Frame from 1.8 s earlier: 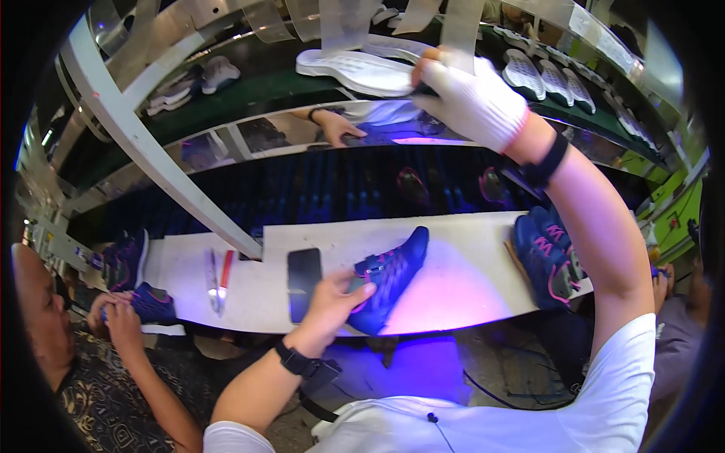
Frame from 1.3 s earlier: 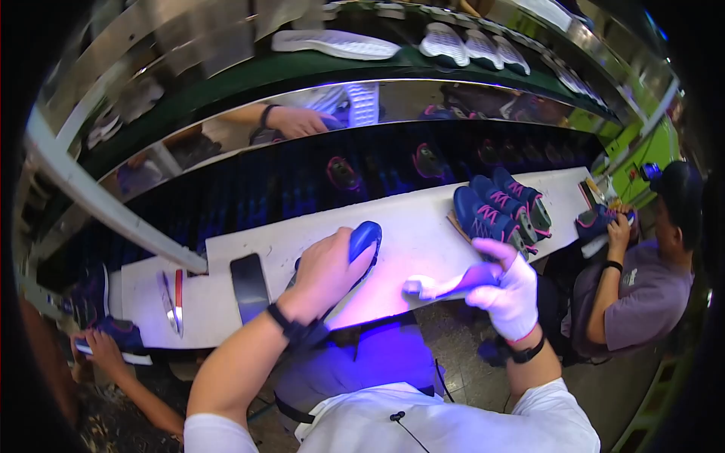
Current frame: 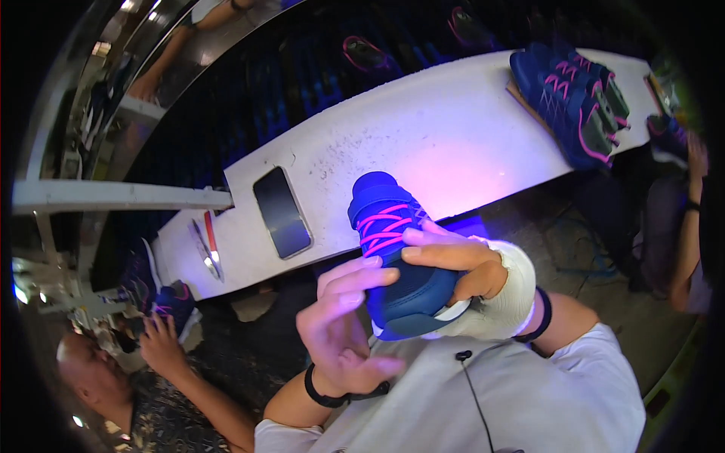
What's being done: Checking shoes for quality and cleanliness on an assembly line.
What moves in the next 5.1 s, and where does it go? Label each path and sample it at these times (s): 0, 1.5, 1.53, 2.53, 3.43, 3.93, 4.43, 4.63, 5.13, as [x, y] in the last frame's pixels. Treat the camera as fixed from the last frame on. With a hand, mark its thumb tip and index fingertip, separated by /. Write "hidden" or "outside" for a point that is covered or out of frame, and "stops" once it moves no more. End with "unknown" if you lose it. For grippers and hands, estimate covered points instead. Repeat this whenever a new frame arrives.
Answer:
navy shoe upper with pink laces: [397, 251] [337, 246] [338, 247] [461, 218] [447, 191] [372, 153] [373, 147] [413, 140] [504, 212]
white shoe sole: [431, 320] [361, 286] [361, 286] [469, 272] [451, 222] [433, 153] [420, 127] [453, 119] [527, 172]
left hand: [408, 347]/[381, 311] [344, 292]/[295, 236] [346, 290]/[295, 235] [479, 281]/[454, 260] [402, 249]/[399, 186] [398, 196]/[369, 123] [412, 169]/[358, 136] [428, 178]/[373, 131] [514, 231]/[501, 200]
right hand: [422, 334]/[448, 310] [368, 264]/[368, 256] [368, 265]/[368, 258] [505, 297]/[511, 256] [500, 222]/[503, 198] [384, 99]/[367, 87] [365, 72]/[352, 78] [424, 75]/[391, 72] [570, 190]/[513, 154]

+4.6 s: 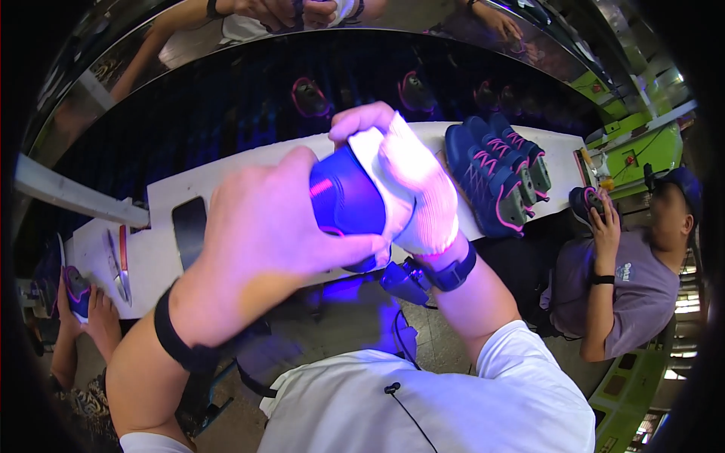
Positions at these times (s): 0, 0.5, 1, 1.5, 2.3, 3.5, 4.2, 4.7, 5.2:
navy shoe upper with pink laces: [347, 204] [421, 279] [378, 317] [299, 322] [301, 316] hidden hidden hidden hidden
white shoe sole: [387, 190] [443, 250] [407, 286] [322, 357] [326, 340] hidden hidden hidden hidden
navy shoe upper with pink laces: [308, 96] [308, 96] [308, 96] [308, 96] [308, 96] [308, 96] [298, 98] [285, 215] [325, 219]
white shoe sole: hidden hidden hidden hidden hidden outside outside outside [448, 270]
left hand: [353, 240]/[308, 187] [428, 295]/[419, 268] [376, 345]/[392, 324] [318, 391]/[268, 352] [292, 390]/[243, 352] [254, 328]/[219, 295] [312, 97]/[299, 107] [270, 224]/[261, 195] [330, 228]/[310, 190]
right hand: [376, 149]/[341, 133] [486, 265]/[436, 227] [407, 378]/[407, 315] [330, 329]/[307, 301] [352, 337]/[330, 273] unknown

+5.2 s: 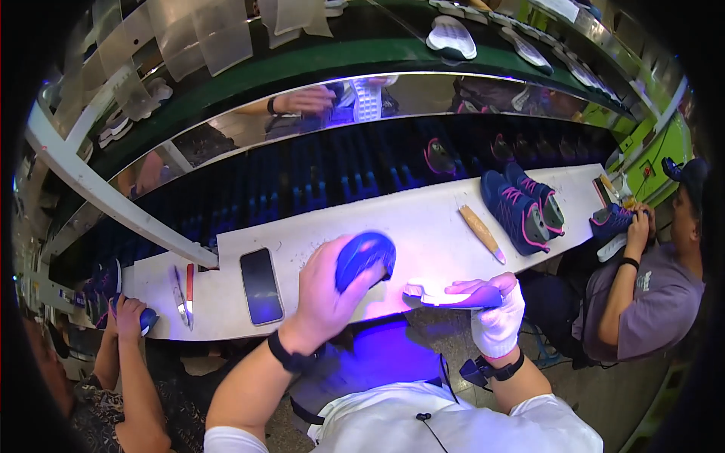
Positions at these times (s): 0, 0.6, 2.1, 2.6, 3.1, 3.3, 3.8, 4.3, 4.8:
navy shoe upper with pink laces: [365, 260] [354, 313] [312, 319] [309, 327] [388, 299] [389, 302] [406, 282] [390, 265] [364, 253]
white shoe sole: [453, 294] [377, 356] [323, 367] [328, 357] [393, 333] [389, 340] [414, 303] [393, 294] [406, 252]
left hand: [370, 271]/[356, 244] [373, 373]/[349, 350] [315, 383]/[300, 356] [326, 367]/[277, 319] [385, 353]/[372, 325] [417, 352]/[398, 337] [396, 323]/[389, 304] [349, 326]/[347, 266] [375, 278]/[360, 233]
right hand: [476, 321]/[488, 291] [386, 361]/[409, 329] [347, 340]/[357, 327] [338, 344]/[339, 339] [421, 368]/[415, 304] [424, 368]/[423, 308] [465, 313]/[461, 290] [445, 276]/[444, 270] [386, 206]/[374, 194]

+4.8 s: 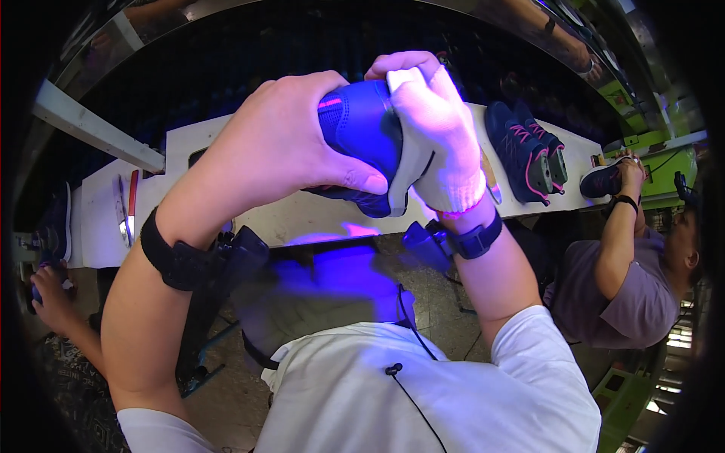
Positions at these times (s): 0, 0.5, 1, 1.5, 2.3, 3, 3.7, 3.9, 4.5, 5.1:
navy shoe upper with pink laces: [357, 138] [380, 126] [459, 164] [442, 228] [307, 258] [313, 244] [319, 239] [306, 236] hidden hidden
white shoe sole: [410, 153] [427, 127] [484, 147] [464, 205] [325, 297] [336, 276] [348, 266] [336, 265] hidden hidden
left hand: [360, 184]/[346, 122] [380, 156]/[359, 106] [453, 231]/[426, 149] [483, 302]/[464, 233] [310, 318]/[270, 277] [291, 295]/[247, 258] [286, 284]/[253, 249] [289, 278]/[260, 241] [280, 294]/[218, 214] [239, 287]/[225, 265]
right hand: [397, 84]/[377, 72] [430, 66]/[398, 59] [507, 136]/[441, 95] [525, 223]/[462, 190] [322, 297]/[318, 243] [359, 268]/[360, 215] [407, 224]/[382, 191] [369, 264]/[361, 209] unknown

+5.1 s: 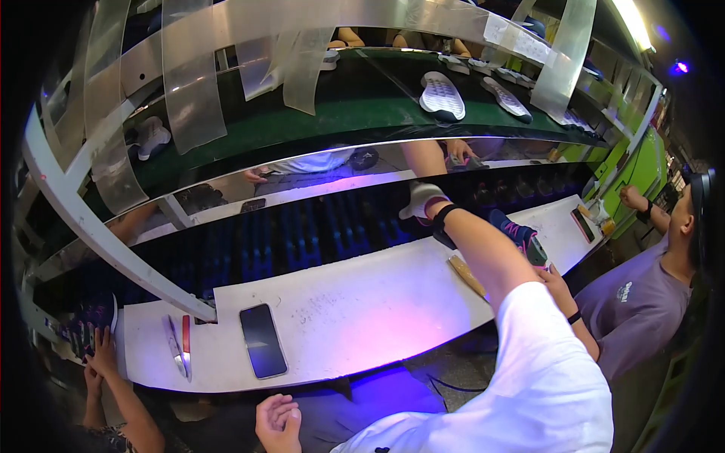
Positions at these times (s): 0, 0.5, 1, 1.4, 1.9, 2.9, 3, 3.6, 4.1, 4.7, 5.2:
navy shoe upper with pink laces: [421, 204] [365, 305] [340, 324] [348, 329] [381, 344] [383, 389] [383, 390] [371, 399] [338, 395] [323, 387] [344, 381]
white shoe sole: [442, 96] [442, 96] [421, 93] [459, 249] [464, 321] [415, 422] [412, 423] [398, 417] [364, 429] [340, 410] [373, 406]
left hand: [295, 410]/[280, 395] [376, 351]/[355, 308] [374, 339]/[327, 320] [369, 390]/[382, 370] [378, 353]/[357, 328] [397, 441]/[373, 417] [397, 443]/[374, 418] [363, 442]/[352, 417] [371, 452]/[338, 416] [332, 434]/[292, 383] [336, 424]/[328, 384]
right hand: [403, 217]/[411, 193] [388, 309]/[367, 319] [415, 120]/[420, 115] [508, 307]/[519, 289] [480, 329]/[485, 317] [403, 436]/[420, 411] [400, 437]/[416, 412] [380, 411]/[390, 391] [367, 422]/[372, 402] [353, 393]/[354, 384] [371, 393]/[381, 367]

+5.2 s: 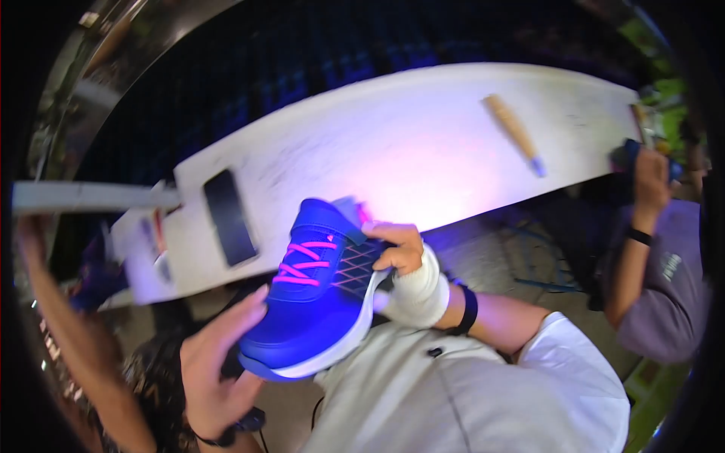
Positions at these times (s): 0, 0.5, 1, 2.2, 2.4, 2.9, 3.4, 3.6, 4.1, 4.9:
navy shoe upper with pink laces: [315, 283] [411, 264] [421, 255] [229, 236] [297, 201] [298, 179] [437, 187] [458, 221] [432, 274] [316, 285]
white shoe sole: [346, 340] [422, 332] [430, 319] [321, 216] [364, 175] [357, 161] [472, 147] [494, 175] [462, 249] [338, 331]
left hand: [297, 357]/[279, 299] [417, 324]/[392, 303] [436, 308]/[414, 295] [316, 278]/[273, 166] [362, 259]/[309, 134] [328, 208]/[294, 162] [446, 246]/[386, 184] [473, 275]/[426, 210] [476, 331]/[450, 279] [322, 350]/[278, 320]
right hand: [360, 292]/[371, 262] [437, 386]/[439, 310] [460, 356]/[469, 272] [412, 176]/[384, 151] [342, 206]/[322, 116] [316, 96]/[291, 85] [497, 125]/[398, 71] [505, 206]/[453, 96] [477, 343]/[479, 235] [343, 332]/[332, 267]

